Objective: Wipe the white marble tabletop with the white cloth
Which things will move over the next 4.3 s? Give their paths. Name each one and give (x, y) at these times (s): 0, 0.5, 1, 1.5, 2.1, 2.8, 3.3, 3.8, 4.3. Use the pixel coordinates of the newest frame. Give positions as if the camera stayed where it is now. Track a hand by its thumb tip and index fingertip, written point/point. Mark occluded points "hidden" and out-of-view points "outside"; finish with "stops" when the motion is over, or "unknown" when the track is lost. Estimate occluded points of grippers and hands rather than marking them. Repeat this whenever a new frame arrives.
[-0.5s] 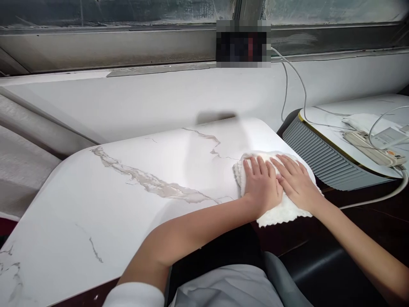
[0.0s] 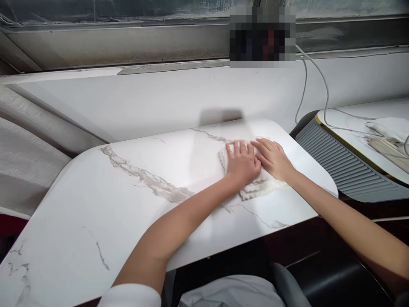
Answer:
white cloth: (252, 169) (233, 137) (220, 147) (231, 221) (197, 188) (175, 144) (169, 170) (150, 252) (136, 200)
left hand: (255, 157)/(249, 144) (234, 125)/(232, 120) (219, 137)/(217, 129) (228, 205)/(226, 181) (193, 177)/(190, 161) (171, 136)/(173, 129) (163, 163)/(165, 151) (143, 242)/(150, 213) (127, 194)/(136, 176)
right hand: (257, 154)/(249, 144) (237, 124)/(232, 118) (224, 135)/(220, 128) (233, 201)/(227, 180) (199, 172)/(192, 160) (176, 134)/(174, 129) (168, 161)/(167, 149) (151, 250)/(146, 214) (125, 201)/(134, 176)

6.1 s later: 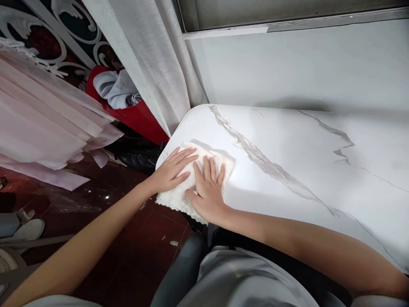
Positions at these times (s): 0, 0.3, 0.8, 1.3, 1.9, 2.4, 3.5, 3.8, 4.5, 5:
white cloth: (193, 182) (181, 173) (194, 132) (200, 119) (191, 134) (181, 163) (201, 124) (208, 118) (199, 179) (219, 156)
left hand: (190, 173)/(199, 157) (177, 164)/(186, 150) (194, 126)/(198, 117) (197, 113)/(192, 107) (170, 148)/(165, 150) (152, 160)/(158, 157) (200, 113)/(204, 108) (207, 107)/(211, 103) (196, 168)/(198, 153) (219, 141)/(219, 131)
right hand: (188, 188)/(193, 161) (171, 176)/(179, 154) (196, 125)/(197, 117) (205, 113)/(205, 106) (194, 130)/(195, 121) (179, 161)/(183, 146) (203, 118)/(206, 108) (210, 112)/(213, 103) (200, 174)/(201, 155) (223, 150)/(220, 137)

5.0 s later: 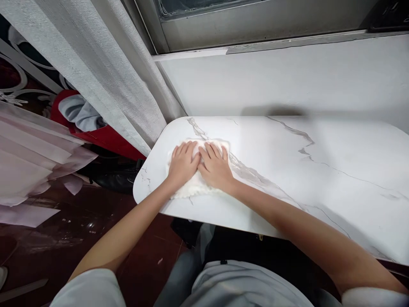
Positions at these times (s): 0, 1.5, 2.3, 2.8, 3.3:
white cloth: (198, 168) (251, 201) (262, 149) (292, 134) (314, 188)
left hand: (196, 153)/(197, 143) (259, 189)/(249, 167) (267, 134)/(266, 125) (298, 121)/(292, 114) (331, 175)/(319, 154)
right hand: (200, 162)/(198, 149) (263, 192)/(251, 172) (272, 135)/(266, 126) (303, 123)/(294, 115) (333, 178)/(317, 159)

